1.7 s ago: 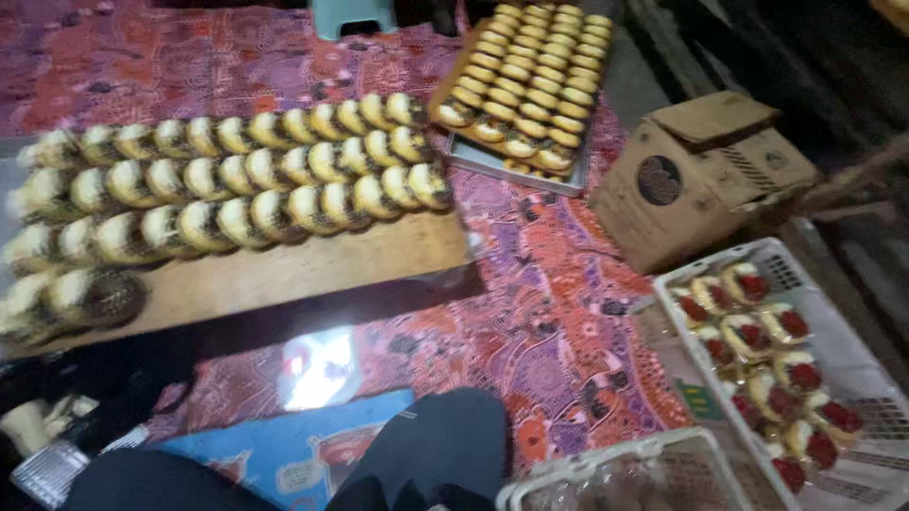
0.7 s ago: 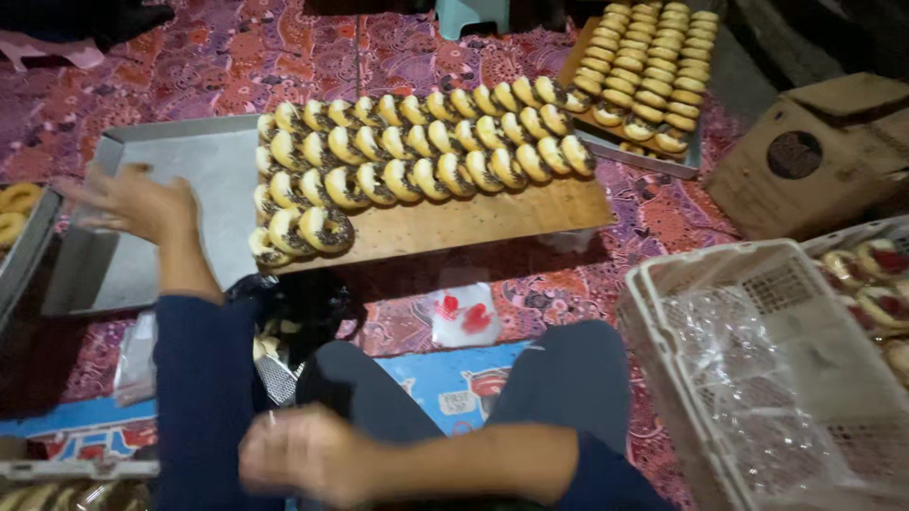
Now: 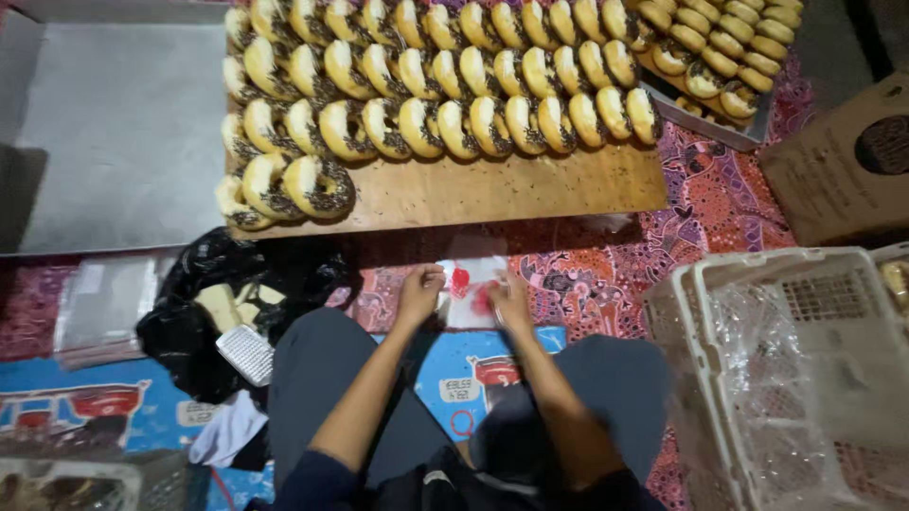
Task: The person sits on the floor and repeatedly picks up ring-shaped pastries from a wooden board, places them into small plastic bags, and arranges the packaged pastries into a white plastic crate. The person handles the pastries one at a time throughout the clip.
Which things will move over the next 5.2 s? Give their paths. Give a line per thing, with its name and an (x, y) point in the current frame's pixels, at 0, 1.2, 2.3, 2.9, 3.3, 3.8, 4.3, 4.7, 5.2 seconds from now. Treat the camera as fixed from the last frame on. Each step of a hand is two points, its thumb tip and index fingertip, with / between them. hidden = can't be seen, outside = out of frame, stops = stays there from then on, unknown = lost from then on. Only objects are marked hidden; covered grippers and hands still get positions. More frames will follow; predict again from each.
ring pastry with chocolate sprinkles: (318, 187) (318, 187) (426, 208) (450, 327) (421, 308) (426, 354) (431, 417) (395, 414) (350, 371)
small clear bag with red logo: (470, 288) (434, 303) (325, 281) (402, 302) (413, 299) (429, 353) (435, 409) (397, 414) (350, 373)
left hand: (439, 276)/(434, 266) (410, 288)/(380, 272) (299, 282)/(330, 262) (394, 309)/(393, 287) (410, 311)/(412, 303) (407, 336)/(411, 322) (426, 418)/(438, 416) (353, 376)/(381, 363) (330, 403)/(328, 402)
right hand: (479, 286)/(481, 276) (423, 302)/(418, 295) (404, 240)/(484, 180) (431, 358)/(518, 276) (429, 350)/(490, 266) (431, 335)/(423, 323) (478, 336)/(457, 304) (410, 386)/(400, 374) (391, 364)/(392, 367)

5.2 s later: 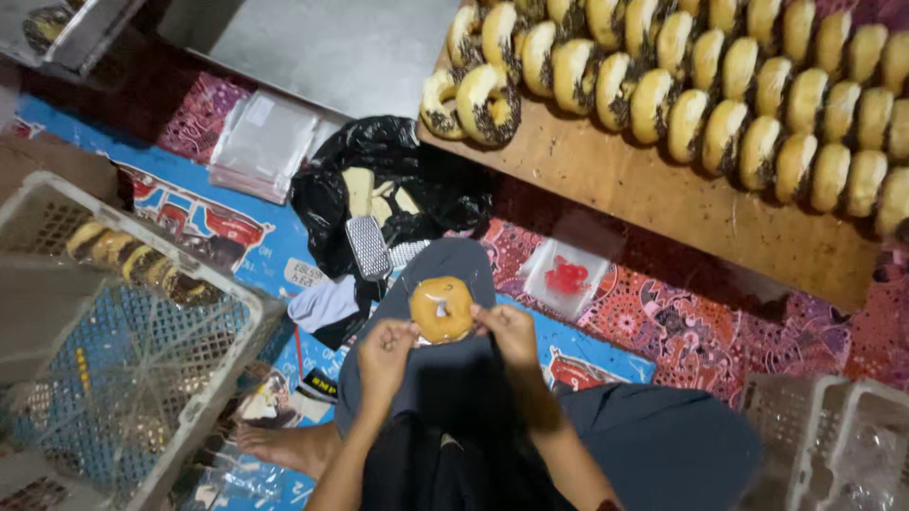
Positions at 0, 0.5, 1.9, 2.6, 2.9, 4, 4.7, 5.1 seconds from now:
ring pastry with chocolate sprinkles: (442, 308) hidden (622, 296) stops
ring pastry with chocolate sprinkles: (487, 104) (487, 104) (541, 162) (498, 276) (531, 342) (465, 328) (632, 304) (645, 304)
small clear bag with red logo: (442, 311) hidden (620, 296) stops
small clear bag with red logo: (565, 277) (542, 293) (376, 249) (496, 264) (532, 338) (465, 329) (632, 304) (645, 304)
left hand: (415, 330)/(412, 328) (525, 298)/(525, 263) (358, 248)/(385, 234) (497, 270)/(501, 254) (515, 302)/(513, 287) (439, 320)/(443, 311) (524, 306)/(524, 264) (522, 304)/(519, 265)
right hand: (479, 318)/(477, 321) (591, 282)/(593, 275) (523, 195)/(614, 165) (502, 327)/(602, 253) (554, 330)/(559, 312) (510, 307)/(490, 305) (635, 309)/(651, 302) (544, 274)/(538, 268)

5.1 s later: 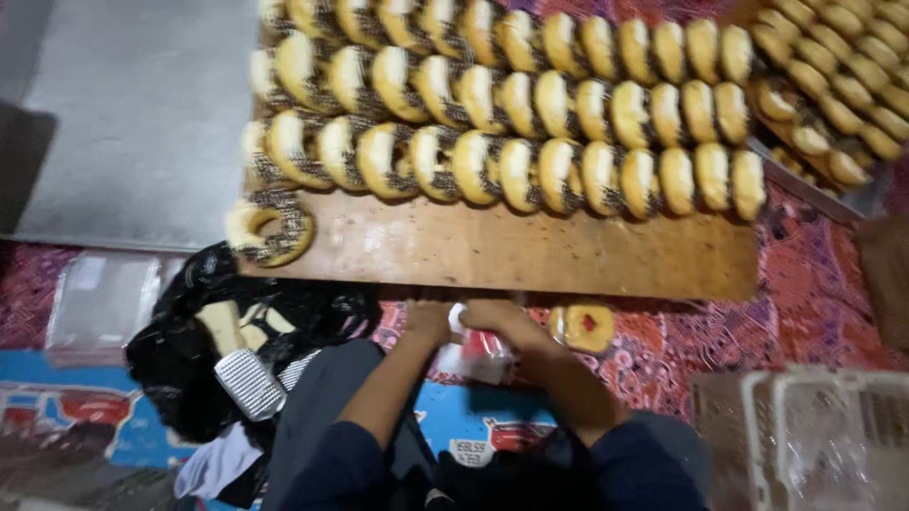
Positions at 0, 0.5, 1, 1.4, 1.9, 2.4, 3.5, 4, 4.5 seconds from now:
ring pastry with chocolate sprinkles: (562, 325) (562, 325) (562, 325) (562, 325) (562, 325) (562, 325) (562, 325) (574, 373) (586, 428)
ring pastry with chocolate sprinkles: (587, 328) (587, 328) (587, 328) (587, 328) (587, 328) (587, 328) (587, 328) (578, 366) (567, 411)
ring pastry with chocolate sprinkles: (270, 227) (270, 227) (270, 227) (345, 384) (411, 403) outside (347, 417) (553, 315) (518, 412)
small clear bag with red logo: (560, 325) (560, 325) (560, 325) (560, 325) (560, 325) (560, 325) (560, 325) (566, 375) (573, 428)
small clear bag with red logo: (587, 328) (587, 328) (587, 328) (587, 328) (587, 328) (587, 328) (587, 328) (577, 368) (566, 414)
small clear bag with red logo: (480, 345) (239, 343) (162, 374) (294, 327) (399, 400) outside (349, 419) (555, 316) (520, 413)
crumpled clear plastic sheet: (821, 451) (821, 451) (821, 451) (821, 451) (821, 451) (821, 451) (821, 451) (821, 451) (829, 500)
left hand: (466, 344)/(456, 302) (229, 339)/(259, 316) (146, 374)/(184, 340) (265, 325)/(302, 296) (411, 361)/(430, 343) (480, 479)/(500, 464) (330, 446)/(322, 432) (536, 317)/(532, 303) (531, 410)/(543, 385)
right hand: (476, 316)/(469, 308) (325, 328)/(357, 272) (371, 286)/(450, 214) (376, 385)/(451, 292) (433, 446)/(514, 361) (530, 504)/(529, 483) (392, 414)/(393, 407) (569, 317)/(558, 309) (757, 428)/(810, 414)

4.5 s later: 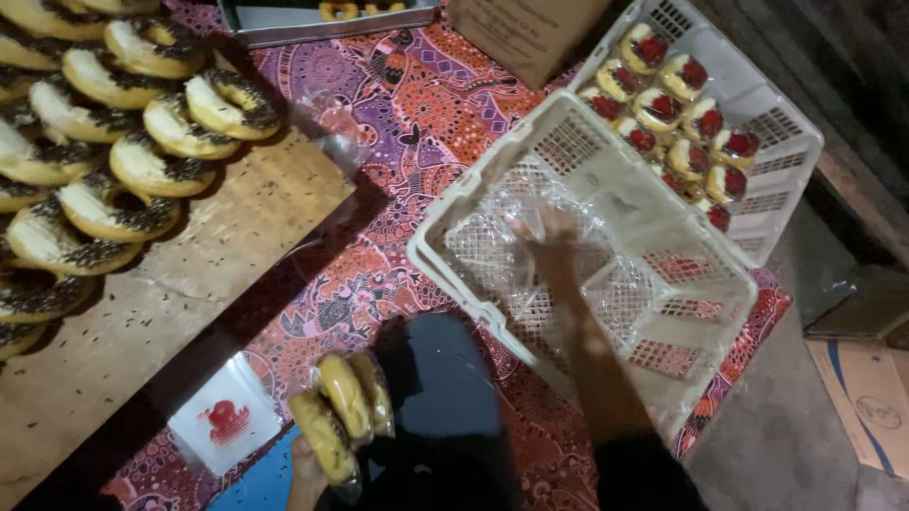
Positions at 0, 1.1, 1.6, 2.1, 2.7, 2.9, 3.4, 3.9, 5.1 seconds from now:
ring pastry with chocolate sprinkles: (372, 393) (286, 395) hidden hidden hidden hidden hidden hidden hidden
ring pastry with chocolate sprinkles: (347, 397) (262, 401) (494, 356) (497, 236) hidden hidden hidden hidden hidden
ring pastry with chocolate sprinkles: (322, 434) (242, 443) (489, 401) (492, 254) (503, 246) stops
ring pastry with chocolate sprinkles: (233, 105) (233, 105) (233, 105) (233, 105) (233, 105) (233, 105) (233, 105) (285, 94) (197, 500)
small clear bag with red logo: (375, 396) (294, 399) hidden hidden hidden hidden hidden hidden hidden
small clear bag with red logo: (348, 400) (265, 402) (494, 356) (497, 236) hidden hidden hidden hidden hidden
small clear bag with red logo: (322, 434) (240, 442) (486, 399) (492, 253) (503, 246) stops
small clear bag with red logo: (224, 416) (224, 416) (224, 416) (224, 416) (224, 416) (245, 421) (236, 436) (200, 455) (146, 482)
crumpled clear plastic sheet: (554, 263) (745, 308) (829, 365) (829, 365) hidden hidden hidden hidden hidden
left hand: (317, 430)/(331, 386) (228, 445)/(258, 403) (457, 400)/(440, 341) (363, 387)/(348, 350) (244, 413)/(207, 412) (242, 424)/(191, 416) (228, 429)/(200, 427) (158, 473)/(177, 443) (150, 492)/(168, 459)
right hand: (490, 253)/(512, 205) (620, 330)/(650, 281) (540, 422)/(556, 309) (487, 251)/(503, 214) (254, 373)/(267, 339) (248, 377)/(248, 348) (240, 440)/(239, 420) (269, 96)/(346, 59) outside/(185, 427)

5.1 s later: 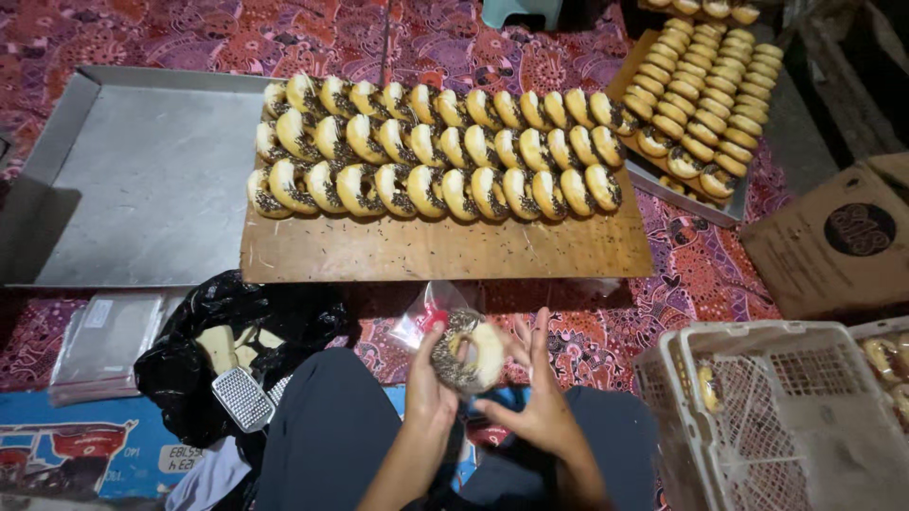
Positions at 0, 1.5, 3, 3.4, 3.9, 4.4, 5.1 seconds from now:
ring pastry with chocolate sprinkles: (467, 355) (368, 399) (515, 310) stops
ring pastry with chocolate sprinkles: (602, 187) (602, 187) (602, 187) (618, 236) (576, 236) (504, 340) (482, 381)
small clear bag with red logo: (442, 324) (365, 399) (515, 310) stops
small clear bag with red logo: (448, 339) (448, 339) (384, 340) (368, 359) (435, 306) (457, 309) (475, 370)
left hand: (445, 329)/(455, 323) (339, 410)/(340, 401) (365, 317)/(390, 313) (339, 329)/(365, 321) (403, 290)/(427, 277) (425, 293)/(449, 280) (463, 359)/(475, 348)
right hand: (470, 388)/(543, 303) (404, 382)/(398, 383) (585, 231)/(597, 229) (602, 256)/(647, 208) (546, 238)/(631, 253) (506, 370)/(596, 302) (508, 356)/(504, 344)

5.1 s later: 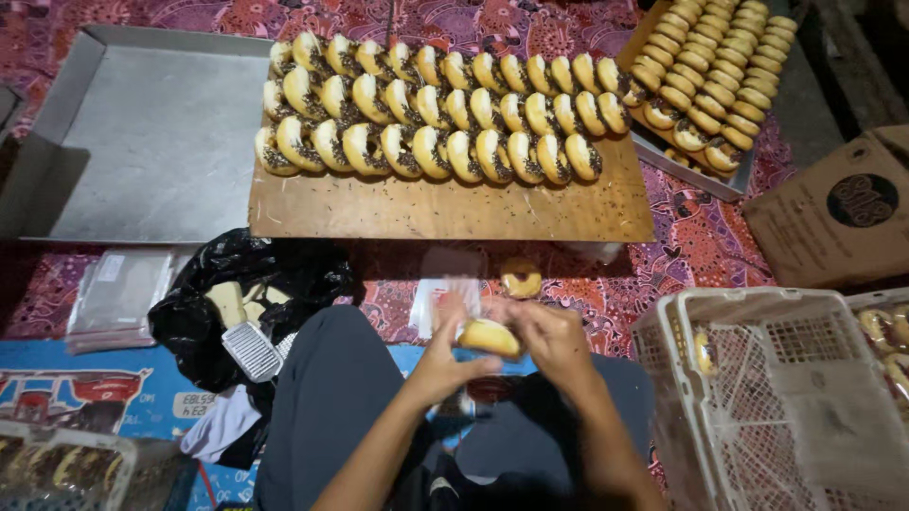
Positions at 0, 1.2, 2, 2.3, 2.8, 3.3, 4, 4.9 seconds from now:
ring pastry with chocolate sprinkles: (487, 338) (335, 331) (531, 263) stops
ring pastry with chocolate sprinkles: (582, 156) (582, 156) (582, 156) (582, 156) (582, 156) (614, 226) (492, 282) (494, 398)
small clear bag with red logo: (480, 329) (336, 331) (531, 263) stops
small clear bag with red logo: (444, 308) (444, 308) (447, 322) (441, 324) (431, 307) (369, 342) (456, 267) (505, 388)
left hand: (470, 314)/(482, 306) (323, 379)/(320, 377) (435, 331)/(423, 280) (433, 331)/(417, 286) (400, 290)/(415, 287) (354, 311)/(375, 310) (452, 271)/(455, 266) (486, 375)/(499, 367)
right hand: (515, 312)/(511, 301) (397, 348)/(395, 352) (435, 290)/(431, 266) (413, 286)/(408, 259) (505, 298)/(502, 263) (604, 241)/(649, 202) (495, 316)/(555, 249) (537, 349)/(551, 319)

